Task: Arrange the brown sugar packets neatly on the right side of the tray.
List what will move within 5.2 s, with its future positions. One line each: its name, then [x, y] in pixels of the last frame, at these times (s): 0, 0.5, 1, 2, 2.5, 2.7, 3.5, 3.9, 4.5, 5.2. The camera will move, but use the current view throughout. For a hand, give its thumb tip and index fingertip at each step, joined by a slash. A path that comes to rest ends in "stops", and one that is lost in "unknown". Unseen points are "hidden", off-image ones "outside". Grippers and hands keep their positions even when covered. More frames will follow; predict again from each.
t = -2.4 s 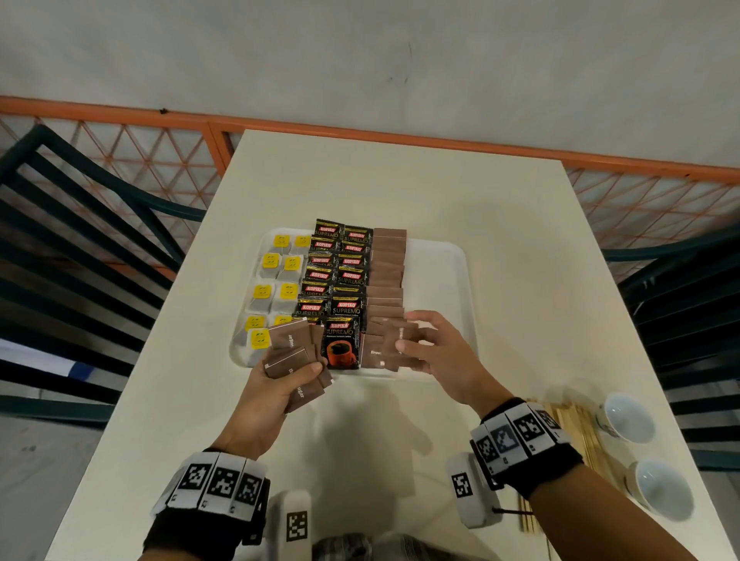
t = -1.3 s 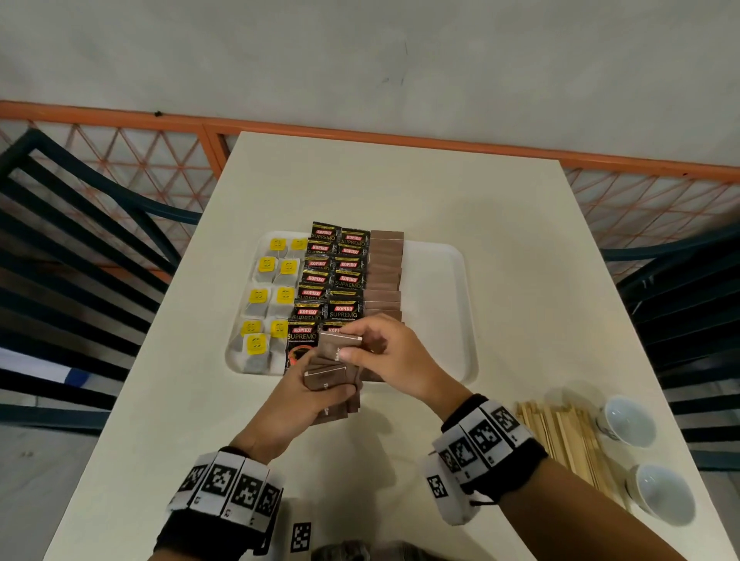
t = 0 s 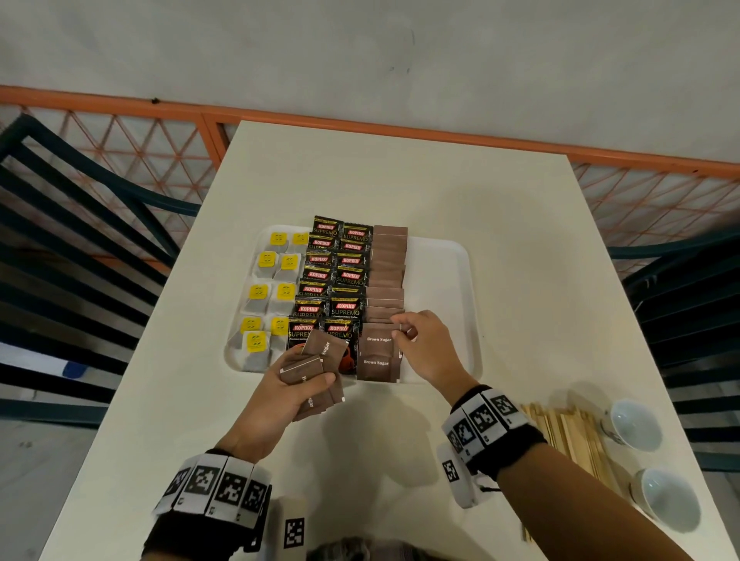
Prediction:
stack of brown sugar packets: [313, 372] [331, 370] [311, 364] [315, 345] [304, 332] [296, 330] [313, 332] [312, 334] [295, 336] [319, 300]
brown sugar packet: hidden [342, 336] [386, 309] [383, 314] stops
brown sugar packet: hidden hidden hidden [344, 332] [356, 313] [392, 290] [382, 295] stops
brown sugar packet: hidden hidden hidden hidden hidden hidden hidden [342, 306] [393, 263] [384, 279]
left hand: [333, 375]/[325, 348] [352, 370]/[345, 348] [328, 347]/[326, 340] [328, 338]/[333, 319] [317, 326]/[321, 306] [307, 323]/[313, 304] [321, 324]/[327, 311] [320, 325]/[322, 305] [295, 327]/[300, 307] [318, 299]/[326, 289]
right hand: [396, 328]/[392, 314] [356, 337]/[357, 332] [398, 315]/[401, 312] [346, 336]/[353, 330] [372, 313]/[368, 305] [401, 296]/[403, 294] [385, 282]/[388, 283] [355, 303]/[355, 306] [409, 259]/[406, 260] [382, 257]/[388, 257]

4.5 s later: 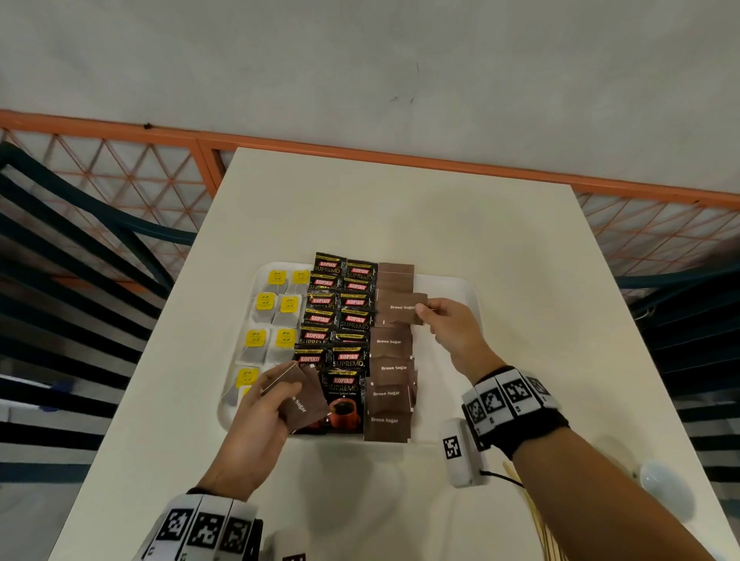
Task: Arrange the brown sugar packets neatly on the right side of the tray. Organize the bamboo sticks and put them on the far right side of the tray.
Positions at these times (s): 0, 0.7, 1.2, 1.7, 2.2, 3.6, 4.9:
stack of brown sugar packets: [297, 396] [323, 357] [315, 322] [316, 343] [335, 337] [395, 285] [395, 285]
brown sugar packet: [401, 308] [390, 322] [390, 322] [390, 322] [390, 322] [390, 322] hidden
brown sugar packet: hidden hidden [379, 309] [399, 285] [387, 301] [387, 301] hidden
left hand: [297, 385]/[302, 359] [322, 353]/[332, 342] [323, 313]/[328, 303] [313, 335]/[316, 326] [325, 320]/[334, 317] [256, 466]/[276, 464] [544, 534]/[542, 513]
right hand: [419, 304]/[415, 305] [390, 303]/[396, 301] [382, 315]/[386, 296] [411, 283]/[414, 281] [379, 289]/[383, 284] [441, 318]/[441, 319] [546, 520]/[628, 511]

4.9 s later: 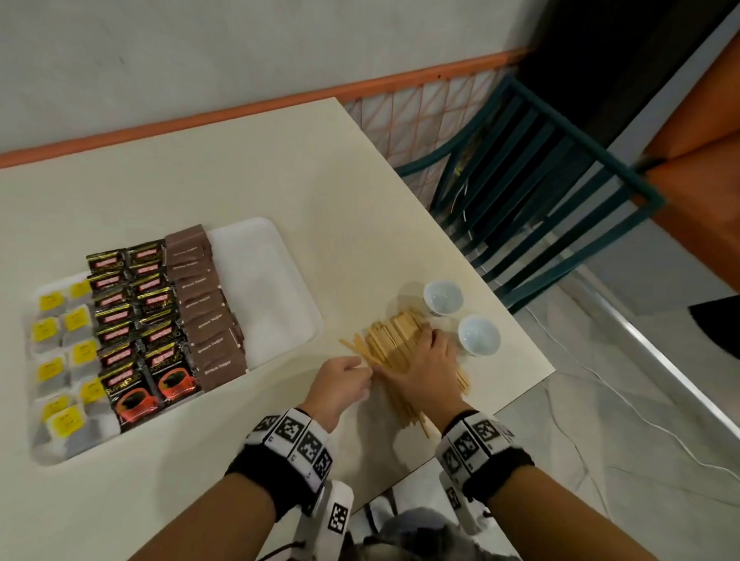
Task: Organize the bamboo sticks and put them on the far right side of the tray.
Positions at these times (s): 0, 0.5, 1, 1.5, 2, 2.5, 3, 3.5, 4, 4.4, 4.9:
bundle of bamboo sticks: [402, 359] [375, 352] [364, 346] [377, 341] [342, 299] [325, 313] [311, 327] [297, 341] [283, 355] [269, 298] [262, 282]
left hand: [371, 373]/[370, 361] [379, 356]/[386, 370] [362, 355]/[373, 361] [348, 351]/[360, 352] [328, 332]/[352, 328] [307, 323]/[335, 315] [322, 334]/[325, 323] [351, 331]/[336, 310] [282, 305]/[276, 306] [273, 264]/[259, 272] [263, 274]/[252, 282]
right hand: [369, 363]/[428, 325] [384, 360]/[383, 343] [372, 346]/[372, 344] [360, 345]/[372, 336] [318, 300]/[321, 274] [286, 323]/[301, 307] [293, 360]/[288, 367] [297, 336]/[285, 369] [260, 375]/[258, 332] [256, 323]/[254, 321] [260, 294]/[269, 283]

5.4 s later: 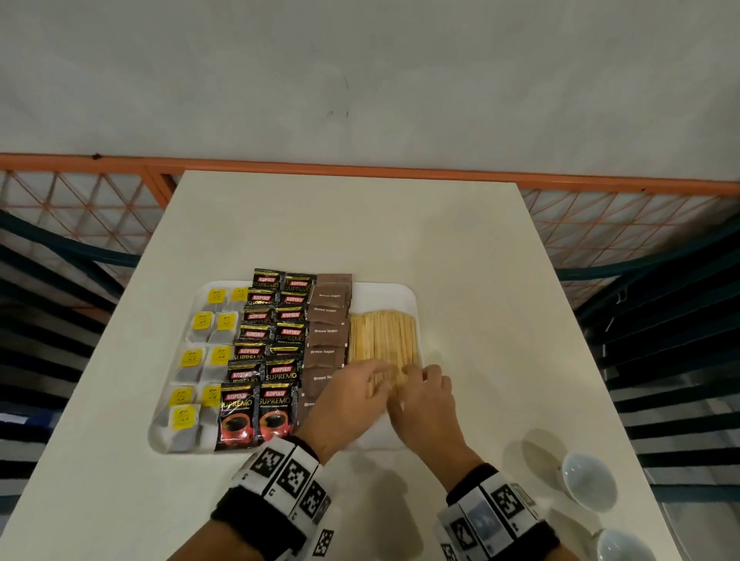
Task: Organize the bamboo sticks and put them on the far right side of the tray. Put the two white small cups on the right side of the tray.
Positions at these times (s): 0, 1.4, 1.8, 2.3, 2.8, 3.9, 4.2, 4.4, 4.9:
white tray: [291, 363] [294, 303] [292, 279] stops
bundle of bamboo sticks: [383, 349] [368, 280] stops
small white cup: [587, 481] [587, 481] [587, 481] [587, 481] [587, 481] [447, 340] [437, 310] [434, 302] [431, 291]
small white cup: [624, 547] [624, 547] [624, 547] [624, 547] [614, 554] [529, 339] [457, 265] [436, 255] [417, 253]
left hand: [388, 375]/[393, 355] [196, 377]/[177, 358] [200, 345]/[185, 330] [292, 361]/[295, 334] [540, 500]/[554, 466] [468, 362]/[440, 312] [450, 325]/[429, 278] [448, 315]/[423, 267] [451, 304]/[417, 256]
right hand: [390, 401]/[403, 384] [378, 375]/[403, 328] [378, 346]/[396, 303] [401, 401]/[406, 381] outside [520, 367]/[545, 317] [452, 283]/[466, 241] [433, 270]/[443, 231] [416, 267]/[421, 229]

